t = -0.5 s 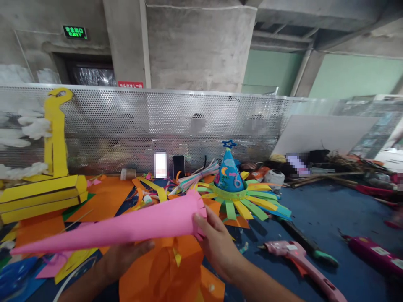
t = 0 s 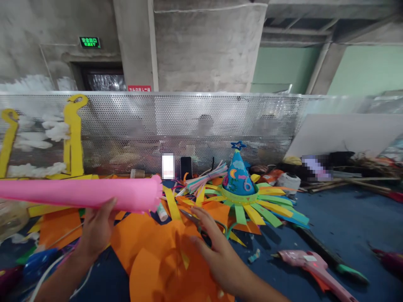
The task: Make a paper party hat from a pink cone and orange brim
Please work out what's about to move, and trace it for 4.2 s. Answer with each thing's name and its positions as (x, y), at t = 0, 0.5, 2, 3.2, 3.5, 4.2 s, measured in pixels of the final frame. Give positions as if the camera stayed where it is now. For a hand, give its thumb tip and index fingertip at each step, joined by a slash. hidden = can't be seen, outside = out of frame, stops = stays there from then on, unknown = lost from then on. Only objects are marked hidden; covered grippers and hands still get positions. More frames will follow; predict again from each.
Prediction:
pink paper cone: (94, 193) (114, 183) (106, 176) stops
orange scalloped paper brim: (165, 268) (165, 268) (165, 268) (177, 230) (169, 235) (176, 244)
left hand: (117, 197)/(118, 200) (121, 190)/(112, 186) (120, 196)/(101, 190) (164, 224)/(160, 218) (161, 228)/(166, 217) (172, 240)/(174, 230)
right hand: (192, 235)/(189, 210) (193, 236)/(188, 211) (202, 227)/(189, 223) (193, 252)/(188, 218) (186, 285)/(172, 260) (195, 262)/(181, 255)

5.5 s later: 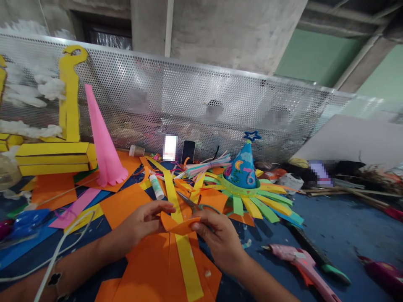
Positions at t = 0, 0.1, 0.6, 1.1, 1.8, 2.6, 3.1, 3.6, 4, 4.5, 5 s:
orange scalloped paper brim: (178, 224) (177, 225) (176, 237) (169, 240) (149, 206) (145, 201) (145, 203) (146, 206) (145, 206) (145, 205) (147, 210)
green-handled scissors: (197, 208) (197, 208) (197, 208) (197, 208) (197, 212) (196, 203) (178, 225) (178, 225) (178, 226) (179, 228) (180, 229)
left hand: (168, 223)/(174, 210) (163, 218)/(174, 206) (179, 256)/(184, 214) (181, 245)/(170, 240) (164, 201)/(162, 203) (158, 198)/(155, 196) (160, 211)/(157, 207) (165, 213)/(159, 213) (164, 214)/(158, 212) (161, 211)/(159, 208) (165, 217)/(162, 214)
right hand: (189, 222)/(187, 227) (188, 224)/(183, 228) (176, 234)/(174, 222) (177, 233)/(175, 236) (207, 223)/(203, 212) (190, 219)/(192, 210) (181, 254)/(186, 225) (181, 248)/(184, 230) (183, 247)/(188, 238) (186, 245)/(192, 244) (182, 247)/(193, 244)

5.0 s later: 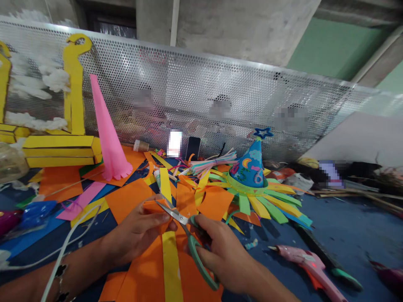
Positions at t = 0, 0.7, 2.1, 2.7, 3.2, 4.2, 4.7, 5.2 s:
orange scalloped paper brim: (154, 207) (157, 212) (158, 212) (162, 218) (163, 216) (164, 225) (170, 227) (173, 236)
green-handled scissors: (190, 230) (187, 230) (186, 229) (187, 227) (200, 207) (201, 213) (188, 206) (188, 206)
left hand: (172, 215)/(169, 211) (170, 212)/(170, 214) (172, 212)/(172, 211) (174, 213)/(171, 217) (171, 207)/(169, 205) (166, 198)/(176, 203) (169, 207)/(176, 204) (172, 238)/(188, 228)
right hand: (188, 245)/(199, 243) (183, 249)/(194, 242) (182, 248)/(186, 233) (179, 238)/(196, 242) (204, 215)/(205, 217) (202, 219)/(196, 202) (192, 249)/(174, 246) (203, 210)/(213, 220)

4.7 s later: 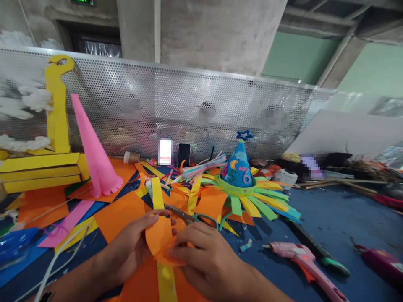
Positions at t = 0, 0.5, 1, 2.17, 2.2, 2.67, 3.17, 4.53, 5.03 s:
pink paper cone: (96, 156) (96, 156) (96, 156) (96, 156) (96, 156) (96, 156) (96, 156) (173, 214) (167, 226)
orange scalloped paper brim: (161, 238) (164, 248) (162, 250) (173, 214) (173, 214) (171, 220) (188, 215) hidden hidden
left hand: (159, 217)/(168, 213) (162, 250)/(179, 237) (164, 222)/(174, 248) (149, 217)/(165, 207) (147, 214)/(163, 206) (147, 205)/(155, 206) (107, 171)/(79, 160) (163, 272)/(176, 222) (144, 239)/(147, 182)
right hand: (185, 259)/(166, 259) (192, 216)/(204, 225) (183, 232)/(179, 232) (200, 214)/(200, 218) (202, 211)/(204, 217) (203, 203)/(203, 205) (203, 200)/(201, 198) unknown

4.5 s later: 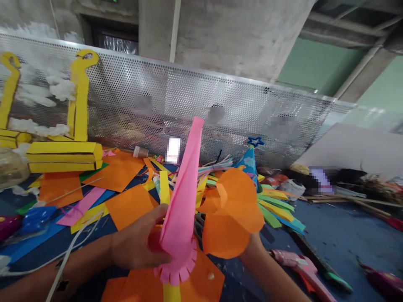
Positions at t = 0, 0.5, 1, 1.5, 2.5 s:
pink paper cone: (183, 210) (180, 218) stops
orange scalloped paper brim: hidden hidden hidden (213, 130) (173, 256)
left hand: (170, 261)/(184, 217) (159, 227)/(163, 176) unknown

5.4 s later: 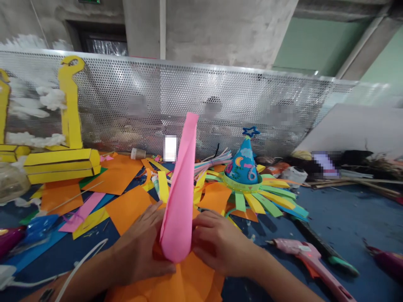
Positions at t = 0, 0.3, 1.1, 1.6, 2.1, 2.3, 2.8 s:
pink paper cone: (180, 201) (149, 185) (145, 195) hidden hidden hidden hidden
orange scalloped paper brim: (176, 277) (178, 257) (178, 257) (178, 256) (182, 262) (185, 267) (183, 274)
left hand: (170, 268)/(179, 218) (172, 246)/(175, 215) unknown
right hand: (194, 248)/(190, 248) (200, 242)/(189, 224) (205, 223)/(211, 194) (200, 237)/(200, 217) (199, 252)/(191, 241) (199, 253)/(189, 246) (197, 262)/(192, 260)

